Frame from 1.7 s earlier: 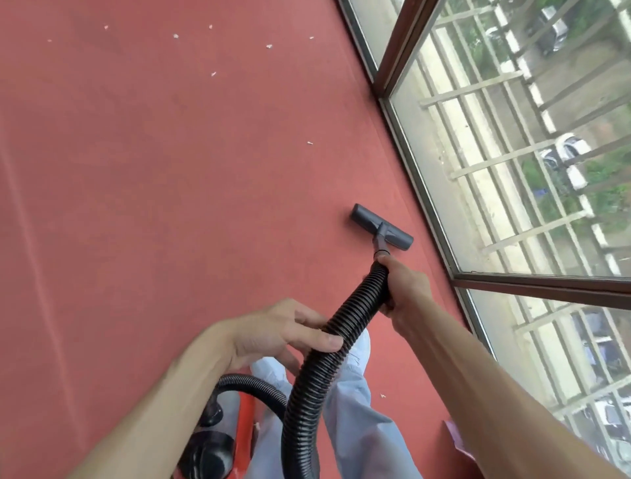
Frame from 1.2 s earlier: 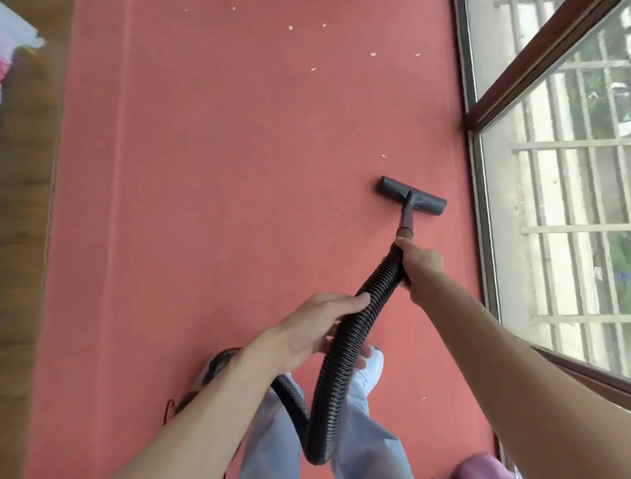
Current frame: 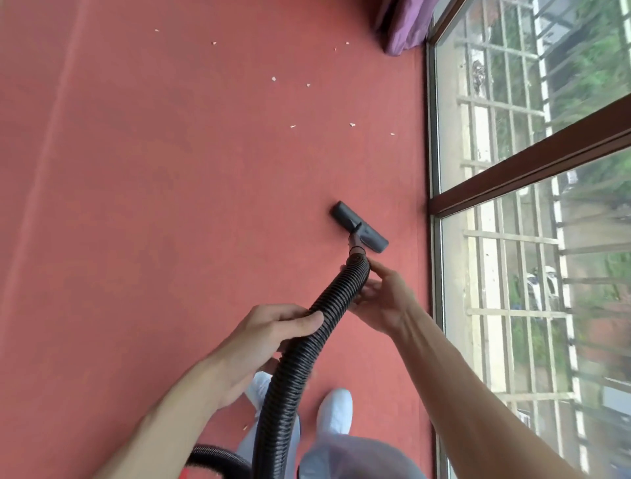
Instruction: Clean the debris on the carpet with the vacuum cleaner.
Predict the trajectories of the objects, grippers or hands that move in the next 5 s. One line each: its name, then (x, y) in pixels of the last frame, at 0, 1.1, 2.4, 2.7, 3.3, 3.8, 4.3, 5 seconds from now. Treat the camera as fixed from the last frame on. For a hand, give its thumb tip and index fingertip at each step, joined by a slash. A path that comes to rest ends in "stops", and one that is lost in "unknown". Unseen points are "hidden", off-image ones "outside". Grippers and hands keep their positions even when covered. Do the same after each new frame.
red vacuum cleaner with black hose and floor nozzle: (340, 291) (411, 132) (405, 106) (387, 95) (375, 100) (358, 119) (328, 128) (297, 98)
left hand: (326, 317)/(322, 337) (429, 125)/(430, 142) (428, 100)/(417, 146) (397, 82)/(404, 100) (379, 89)/(384, 100) (363, 108)/(367, 137) (326, 115)/(333, 142) (274, 78)/(284, 104)
right hand: (358, 259)/(345, 269) (407, 115)/(403, 122) (387, 91)/(385, 102) (375, 75)/(377, 92) (374, 81)/(371, 103) (351, 108)/(354, 124) (316, 114)/(322, 129) (296, 81)/(301, 109)

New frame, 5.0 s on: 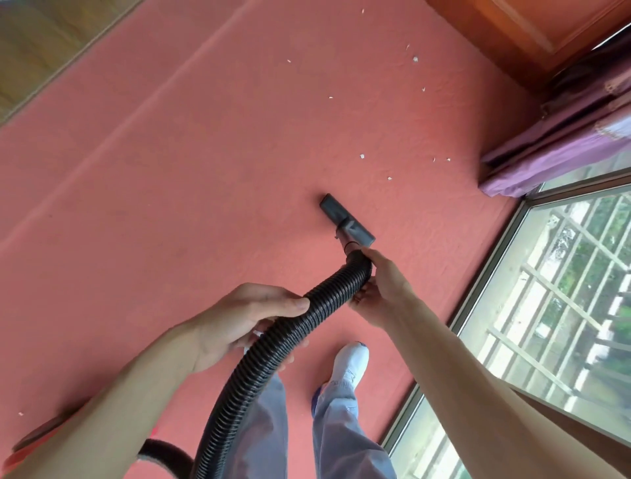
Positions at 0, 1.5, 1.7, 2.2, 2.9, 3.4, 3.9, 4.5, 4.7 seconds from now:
red vacuum cleaner with black hose and floor nozzle: (337, 288) (368, 201) (375, 214) (420, 180) (457, 163) (439, 144) (366, 97) (338, 54) (336, 45)
left hand: (310, 307)/(310, 322) (365, 220)/(362, 229) (363, 240)/(359, 244) (421, 183)/(415, 192) (471, 163)/(460, 170) (444, 146)/(437, 154) (358, 81)/(353, 118) (342, 57)/(339, 68) (337, 45)/(339, 63)
right hand: (354, 248)/(346, 266) (379, 165)/(371, 178) (387, 175)/(378, 188) (438, 145)/(423, 156) (471, 137)/(460, 149) (455, 124)/(445, 139) (372, 63)/(369, 86) (335, 29)/(344, 40) (329, 22)/(338, 42)

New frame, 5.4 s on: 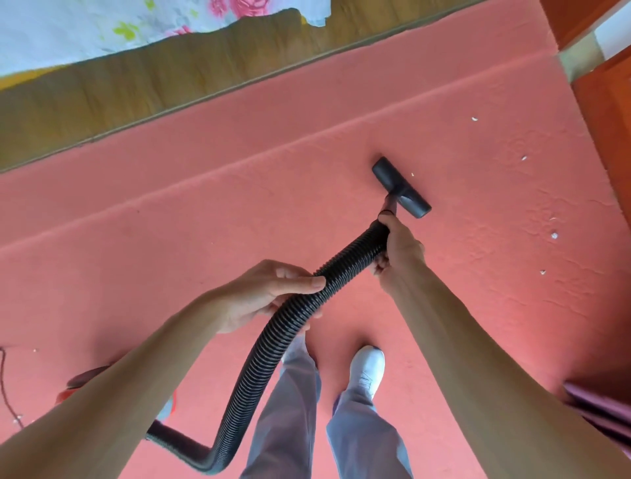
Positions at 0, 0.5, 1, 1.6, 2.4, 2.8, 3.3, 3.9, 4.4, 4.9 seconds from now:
red vacuum cleaner with black hose and floor nozzle: (350, 261) (391, 241) (442, 184) (579, 62) (539, 108) (529, 108) (464, 58) (343, 40) (338, 44) (343, 25)
left hand: (326, 286)/(324, 298) (357, 273)/(366, 258) (431, 207)/(440, 194) (626, 34)/(589, 75) (559, 108)/(547, 113) (549, 100)/(534, 114) (467, 22)/(464, 51) outside/(347, 48) outside/(329, 52) outside/(340, 27)
right hand: (375, 218)/(381, 234) (420, 192)/(417, 209) (465, 143)/(462, 160) (580, 31)/(568, 53) (553, 79)/(532, 100) (540, 86)/(530, 99) (479, 35)/(469, 50) (357, 23)/(364, 41) (358, 34)/(363, 56) (362, 33)/(364, 46)

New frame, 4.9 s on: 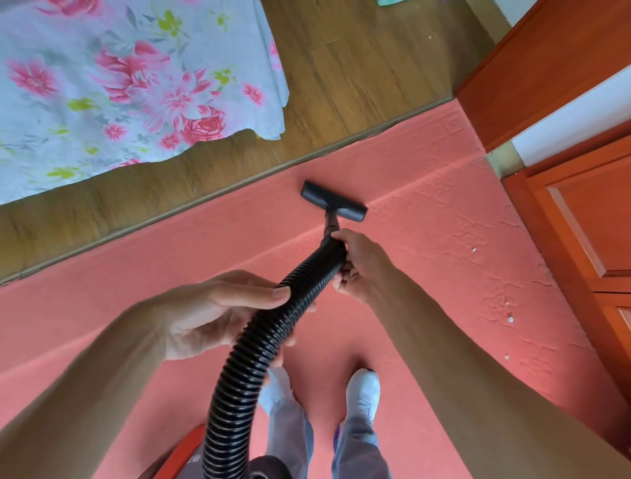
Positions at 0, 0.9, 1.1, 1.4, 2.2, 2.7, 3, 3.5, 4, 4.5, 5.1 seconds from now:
red vacuum cleaner with black hose and floor nozzle: (312, 275) (419, 313) (443, 317) (485, 304) (543, 295) (512, 290) (538, 297) (550, 287) (585, 325) (592, 350) (597, 373)
left hand: (297, 308)/(312, 316) (426, 337)/(419, 346) (461, 341)/(452, 349) (517, 327)/(505, 334) (558, 310)/(561, 303) (521, 296)/(509, 306) (541, 307)/(514, 322) (573, 276)/(552, 289) outside/(579, 337) outside/(604, 364) outside/(600, 384)
right hand: (327, 241)/(330, 248) (435, 280)/(428, 283) (455, 283)/(442, 287) (495, 269)/(474, 272) (564, 274)/(545, 272) (530, 276)/(511, 283) (565, 283)/(558, 286) (577, 295)/(560, 292) (603, 324)/(559, 316) (619, 348)/(577, 342) (616, 377)/(593, 375)

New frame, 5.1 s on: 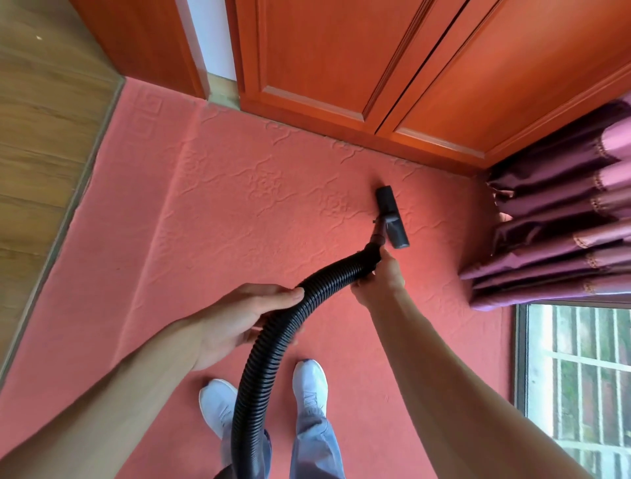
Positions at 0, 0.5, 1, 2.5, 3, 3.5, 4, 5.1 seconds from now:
red vacuum cleaner with black hose and floor nozzle: (333, 277) (348, 294) (386, 289) (493, 316) (464, 281) (410, 329) (350, 244) (317, 276)
left hand: (308, 297)/(307, 316) (322, 320)/(321, 328) (365, 308)/(368, 313) (527, 350)/(499, 363) (487, 306)/(477, 315) (442, 384)/(392, 382) (366, 268)/(365, 276) (326, 306)/(340, 318)
right hand: (372, 241)/(365, 251) (382, 270)/(375, 283) (425, 265)/(415, 272) (484, 263)/(483, 273) (458, 239)/(463, 243) (397, 269)/(404, 279) (342, 202)/(352, 206) (291, 235)/(306, 232)

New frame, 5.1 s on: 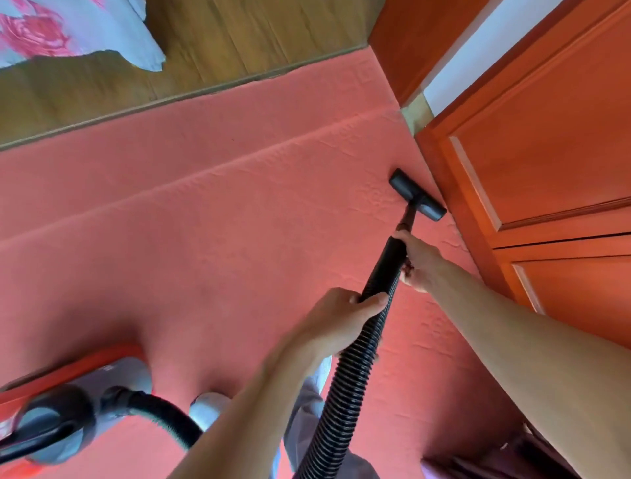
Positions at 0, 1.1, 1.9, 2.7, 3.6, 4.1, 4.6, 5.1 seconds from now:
right hand: (387, 234)/(396, 245) outside unknown

